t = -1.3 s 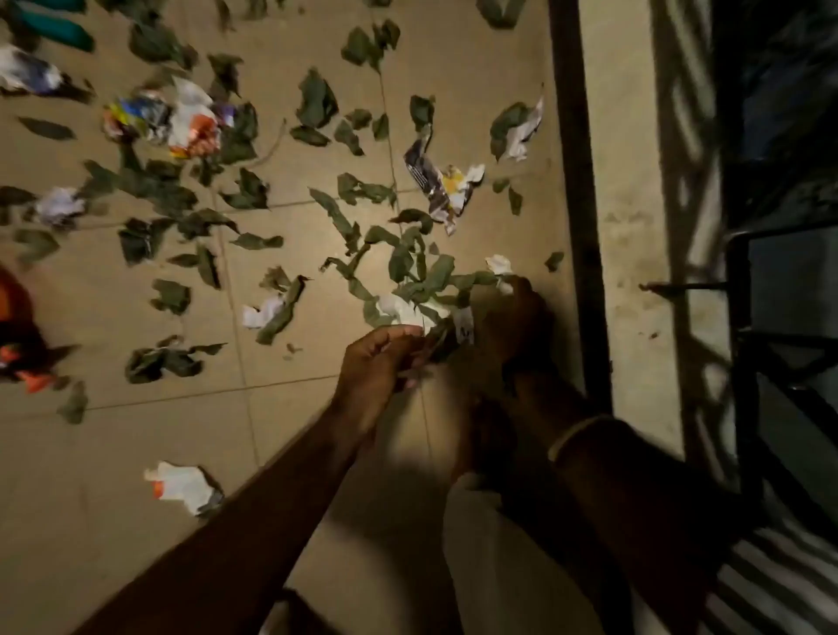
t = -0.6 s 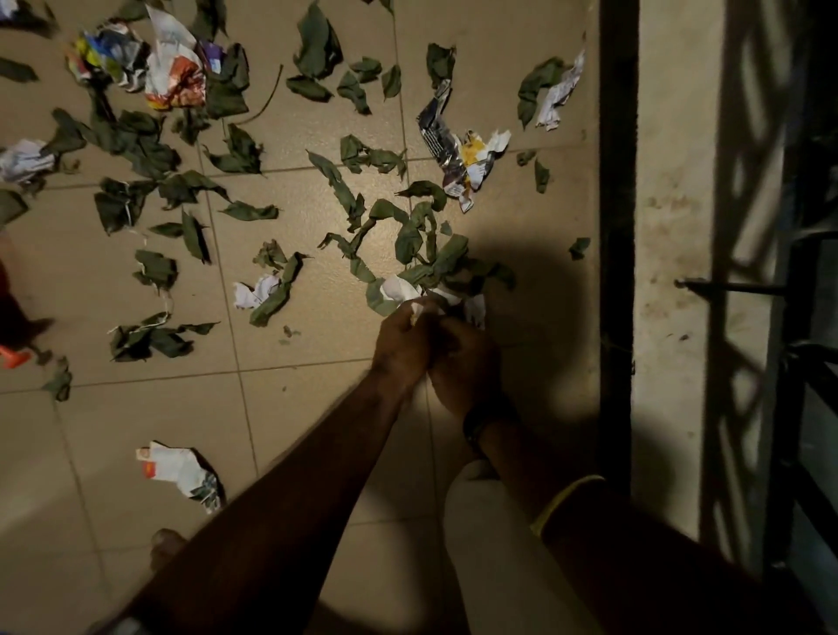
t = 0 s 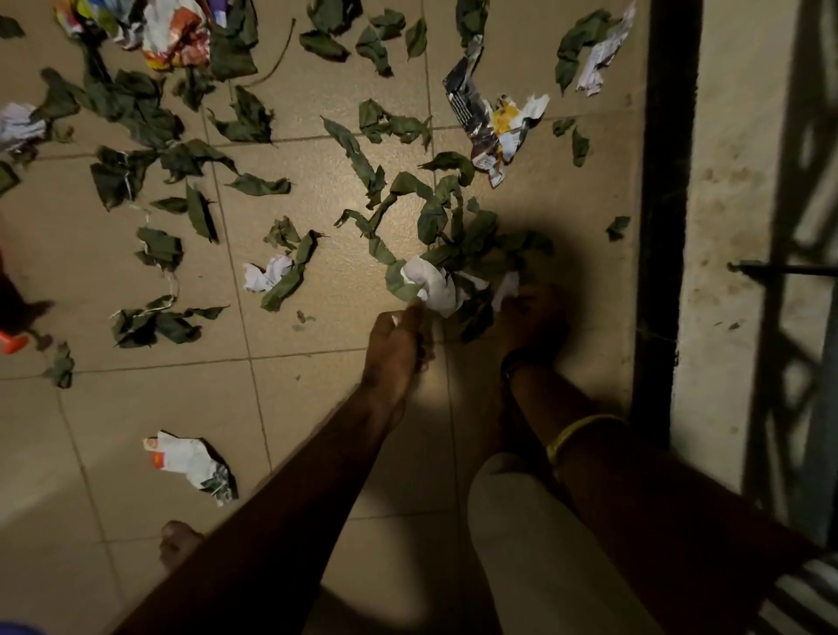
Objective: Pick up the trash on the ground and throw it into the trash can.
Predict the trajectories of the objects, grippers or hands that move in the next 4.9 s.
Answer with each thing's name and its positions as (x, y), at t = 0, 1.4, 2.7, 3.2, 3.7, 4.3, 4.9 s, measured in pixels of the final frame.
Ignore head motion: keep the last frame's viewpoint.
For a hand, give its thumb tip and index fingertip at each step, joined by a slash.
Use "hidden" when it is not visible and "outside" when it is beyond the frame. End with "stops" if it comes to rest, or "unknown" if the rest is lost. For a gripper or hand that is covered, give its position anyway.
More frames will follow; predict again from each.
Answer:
crumpled white paper: (433, 284) (217, 453) outside outside outside hidden hidden
white wrapper with orange corner and green print: (191, 465) (191, 465) outside outside outside outside hidden
left hand: (415, 300)/(431, 323) (227, 427)/(250, 436) (6, 593)/(1, 567) outside outside outside outside
right hand: (509, 292)/(514, 296) (214, 454)/(208, 435) (5, 612)/(8, 552) outside outside outside outside

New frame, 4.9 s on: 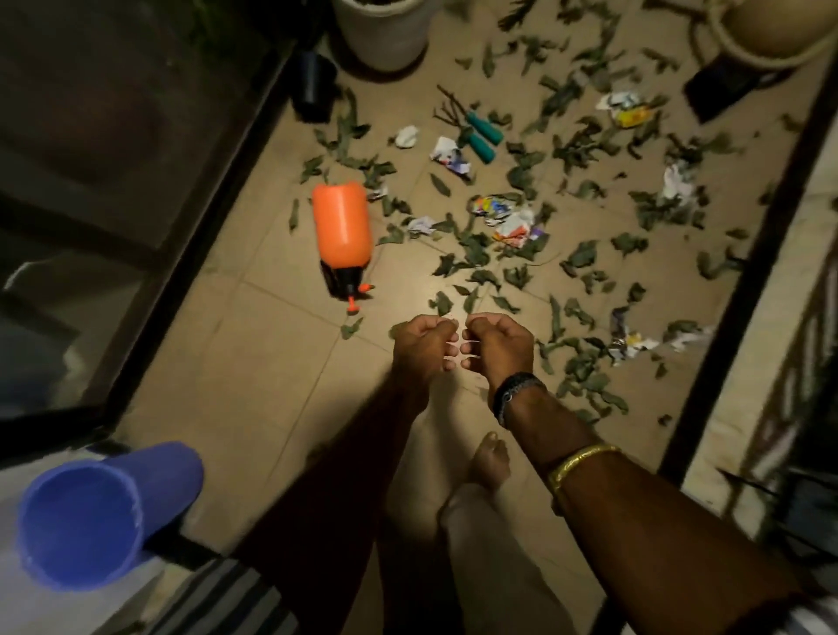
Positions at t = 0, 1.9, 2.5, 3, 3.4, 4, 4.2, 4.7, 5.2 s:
black, yellow and white wrapper: (627, 340) (641, 337) (619, 316) (642, 332) (656, 331) (614, 292) (534, 301) (180, 451) outside
long white paper scrap: (689, 336) (689, 336) (689, 336) (699, 335) (687, 340) (628, 287) (551, 284) (205, 408) outside
left hand: (453, 326)/(457, 331) (619, 322)/(624, 324) (643, 325)/(646, 329) (646, 321)/(646, 322) (657, 325)/(658, 326) (607, 295)/(600, 281) (525, 305)/(515, 287) (188, 448)/(179, 430) outside
right hand: (473, 325)/(466, 323) (641, 343)/(648, 335) (628, 337)/(626, 332) (659, 340)/(674, 340) (685, 343)/(684, 341) (649, 306)/(648, 284) (562, 306)/(563, 282) (216, 431)/(199, 413) outside

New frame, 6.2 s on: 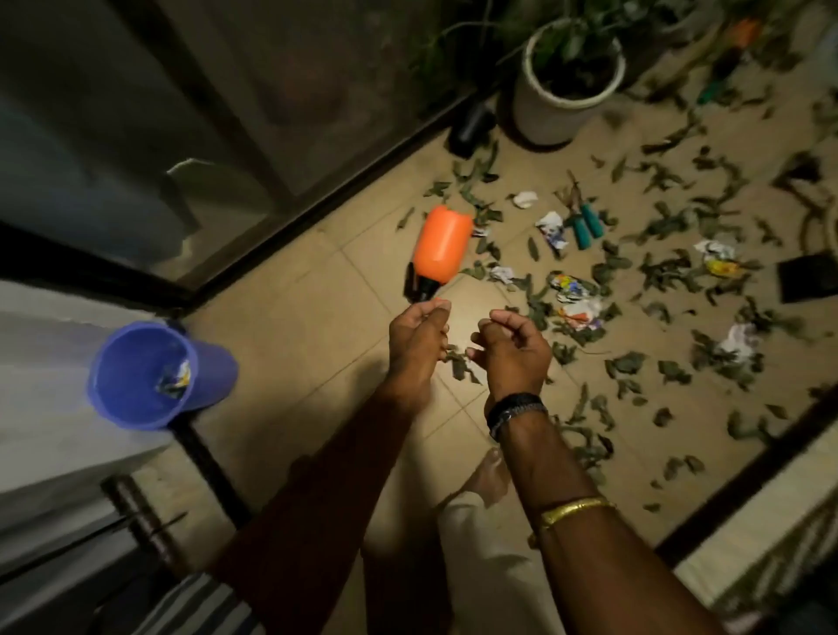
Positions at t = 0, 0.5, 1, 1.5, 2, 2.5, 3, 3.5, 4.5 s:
crumpled white and orange wrapper: (580, 313) (580, 313) (580, 313) (584, 317) (576, 314) (530, 305) (519, 302) (506, 299) (459, 273)
multicoloured crumpled wrapper: (567, 285) (567, 285) (567, 285) (567, 285) (567, 285) (568, 295) (561, 293) (543, 284) (493, 259)
crumpled pale lavender paper: (503, 274) (503, 274) (503, 274) (503, 274) (503, 274) (503, 274) (503, 274) (503, 274) (488, 245)
left hand: (446, 312)/(451, 310) (631, 282)/(637, 282) (632, 249)/(634, 256) (582, 285)/(587, 289) (600, 282)/(601, 291) (556, 286)/(540, 285) (540, 290)/(534, 286) (547, 272)/(524, 283) (473, 239)/(455, 253)
right hand: (485, 327)/(489, 320) (669, 301)/(677, 292) (668, 273)/(672, 269) (597, 305)/(602, 299) (604, 305)/(604, 309) (579, 293)/(582, 293) (561, 315)/(560, 301) (549, 287)/(541, 284) (490, 248)/(485, 226)

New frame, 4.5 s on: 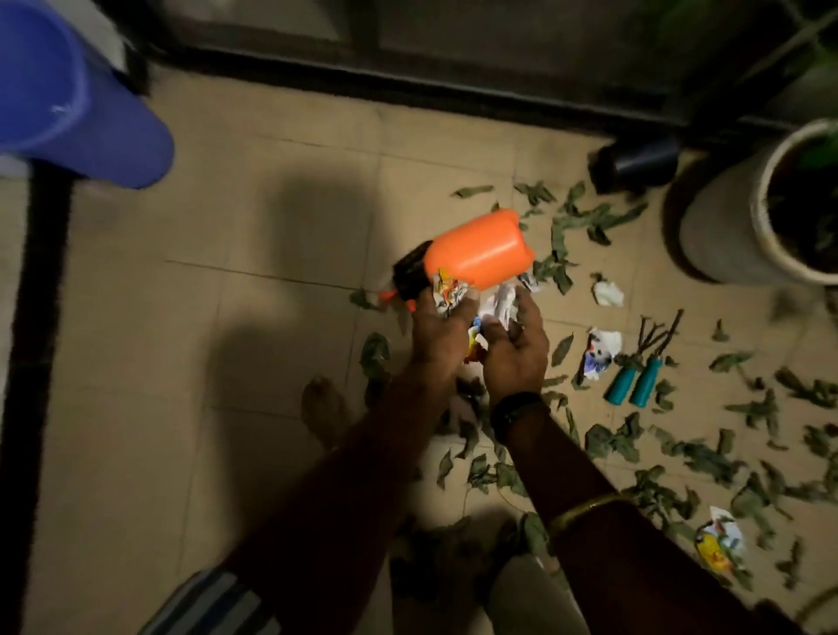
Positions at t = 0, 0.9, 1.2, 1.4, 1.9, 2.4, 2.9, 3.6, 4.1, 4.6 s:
crumpled white and orange wrapper: (452, 295) (124, 138) (35, 85) (34, 108) (53, 127) stops
multicoloured crumpled wrapper: (484, 327) outside outside outside hidden hidden hidden hidden hidden hidden
crumpled pale lavender paper: (499, 304) outside outside outside hidden hidden hidden hidden hidden hidden
white and purple wrapper: (600, 354) (600, 354) (600, 354) (600, 354) (600, 354) (600, 354) (600, 354) (600, 354) (597, 338) (578, 280)
left hand: (477, 284)/(449, 278) outside outside outside outside outside (718, 203)/(719, 218) (708, 331)/(716, 336) (612, 335)/(611, 331) (581, 284)/(573, 294)
right hand: (487, 316)/(511, 282) outside outside outside outside outside (727, 287)/(762, 278) (711, 363)/(724, 367) (592, 341)/(604, 338) (612, 299)/(620, 284)

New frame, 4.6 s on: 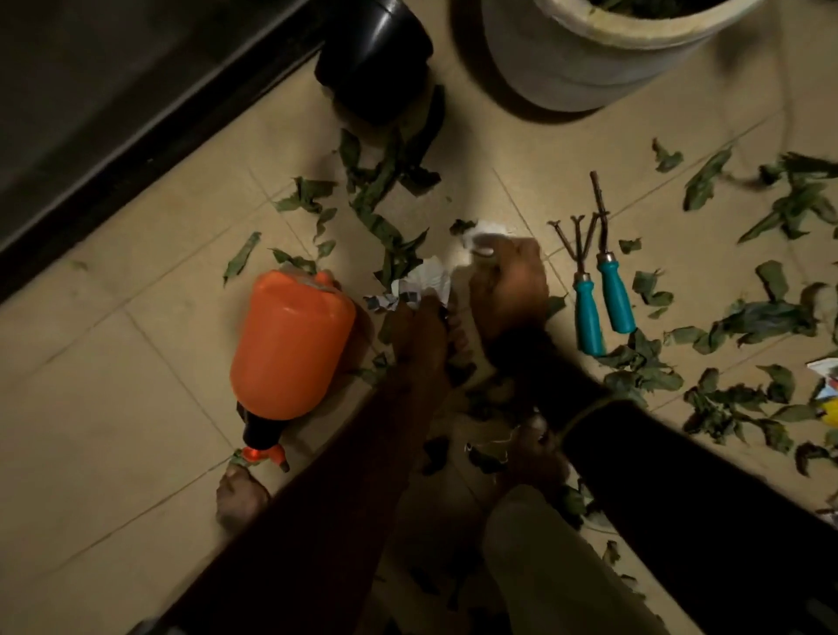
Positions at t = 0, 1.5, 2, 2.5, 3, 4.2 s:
white and purple wrapper: (424, 281) outside outside outside hidden hidden
white paper wad: (484, 238) (24, 450) outside hidden hidden hidden
right hand: (482, 271)/(480, 240) outside outside outside unknown

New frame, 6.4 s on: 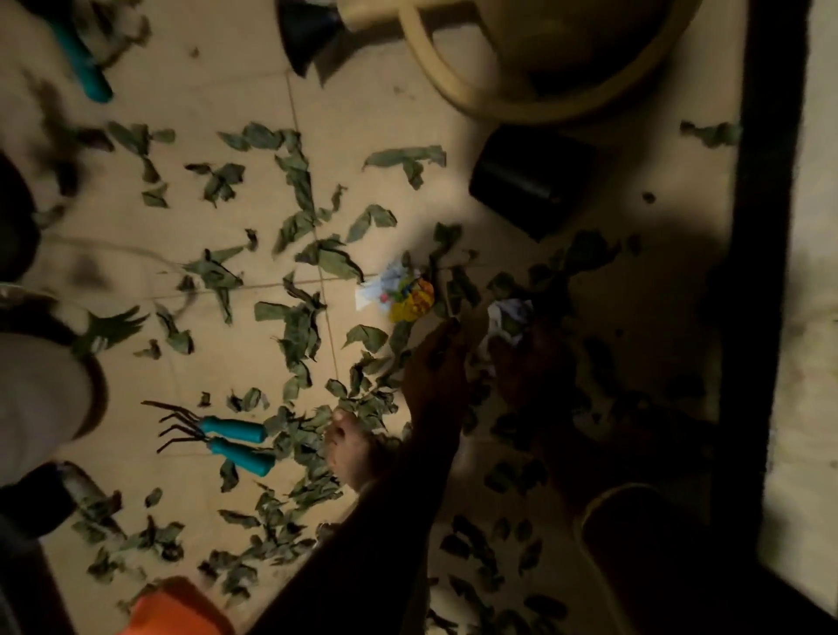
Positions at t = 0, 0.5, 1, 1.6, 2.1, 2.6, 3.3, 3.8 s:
white wrapper with green and purple print: (508, 321) (401, 276) (271, 319) hidden hidden hidden outside outside
left hand: (459, 328)/(453, 313) (402, 295)/(400, 286) (244, 399)/(264, 330) unknown
right hand: (494, 326)/(515, 312) (400, 287)/(406, 270) (317, 393)/(285, 312) unknown

